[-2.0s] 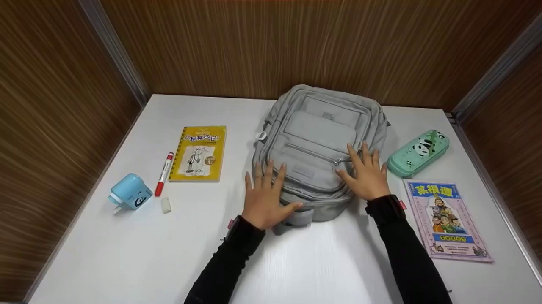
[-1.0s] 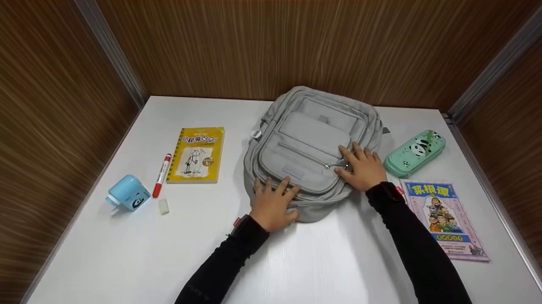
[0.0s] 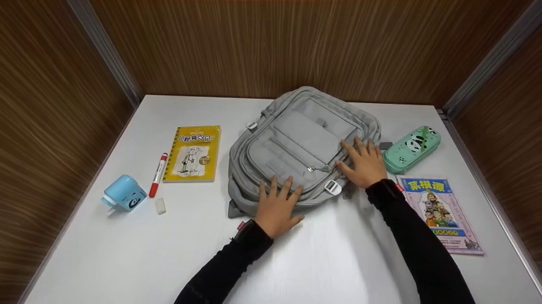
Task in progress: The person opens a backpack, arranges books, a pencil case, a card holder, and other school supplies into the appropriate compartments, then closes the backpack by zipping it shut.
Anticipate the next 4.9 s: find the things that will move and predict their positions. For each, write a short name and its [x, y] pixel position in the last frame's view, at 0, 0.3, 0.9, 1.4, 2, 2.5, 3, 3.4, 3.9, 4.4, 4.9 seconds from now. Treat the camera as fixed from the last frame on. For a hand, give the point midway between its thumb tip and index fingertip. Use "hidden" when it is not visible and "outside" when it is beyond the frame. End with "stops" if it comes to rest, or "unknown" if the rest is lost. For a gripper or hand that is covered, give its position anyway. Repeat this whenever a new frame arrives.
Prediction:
left hand: [307, 199] [301, 196] [291, 194] [282, 190] [272, 188] [262, 188] [256, 191] [256, 191] [259, 195] [270, 202] [289, 207]

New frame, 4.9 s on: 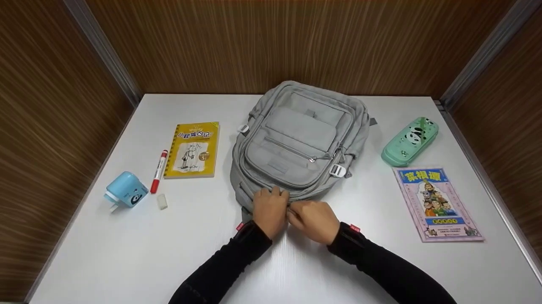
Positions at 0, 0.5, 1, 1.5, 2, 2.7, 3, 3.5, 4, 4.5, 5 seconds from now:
left hand: [289, 200] [271, 203] [256, 197] [268, 199] [288, 203] [310, 202] [296, 205] [258, 172] [264, 178] [278, 185] [283, 184]
right hand: [298, 214] [310, 204] [321, 203] [326, 206] [322, 205] [313, 212] [322, 210] [334, 203] [340, 208] [321, 212] [319, 211]

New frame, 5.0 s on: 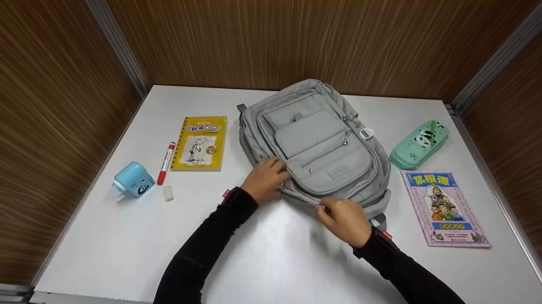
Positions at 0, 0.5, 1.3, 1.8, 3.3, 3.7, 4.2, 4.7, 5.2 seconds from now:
left hand: [290, 181] [276, 164] [282, 176] [291, 179] [306, 186] [323, 193] [308, 187] [278, 174] [313, 190]
right hand: [327, 210] [324, 210] [320, 208] [304, 205] [333, 170] [354, 157] [353, 164] [339, 180] [340, 162]

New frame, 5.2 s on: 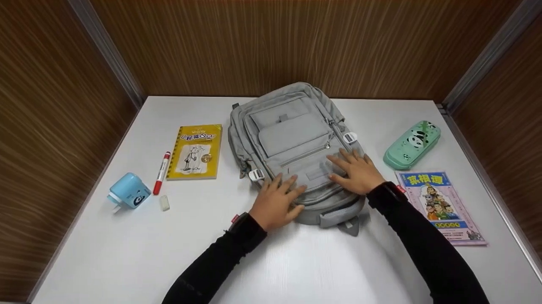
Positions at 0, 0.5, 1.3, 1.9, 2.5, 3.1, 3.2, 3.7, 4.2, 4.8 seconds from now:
left hand: [308, 194] [306, 204] [276, 197] [299, 204] [302, 211] [300, 193] [301, 189] [301, 163] [295, 133] [295, 114]
right hand: [333, 165] [339, 171] [325, 182] [329, 184] [327, 186] [351, 180] [361, 179] [418, 187] [458, 203] [457, 217]

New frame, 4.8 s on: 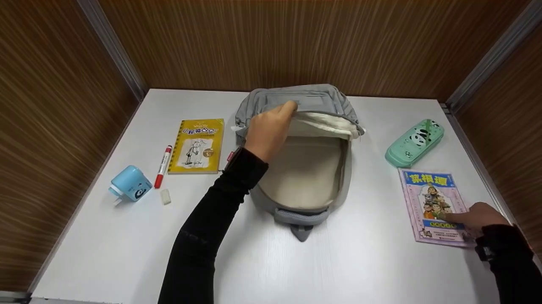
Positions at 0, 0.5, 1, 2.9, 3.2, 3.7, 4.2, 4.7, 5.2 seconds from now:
pink illustrated book: [435, 206] [424, 200] [385, 186] [290, 146] [290, 147] [283, 154] stops
left hand: [299, 109] [299, 104] [299, 104] [293, 114] [292, 114] [291, 123] [290, 138] [268, 134] [202, 138]
right hand: [459, 216] [457, 192] [413, 178] [303, 134] [308, 150] [341, 159] [323, 151] [323, 147] [324, 139]

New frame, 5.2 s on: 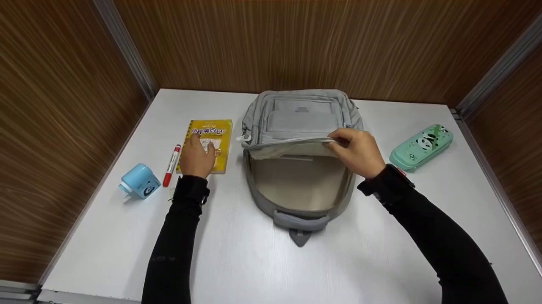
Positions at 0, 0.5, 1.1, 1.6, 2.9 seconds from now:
left hand: [211, 138] [205, 159] [205, 159] [197, 146] unknown
right hand: [332, 141] [332, 134] [333, 131] [332, 127] unknown

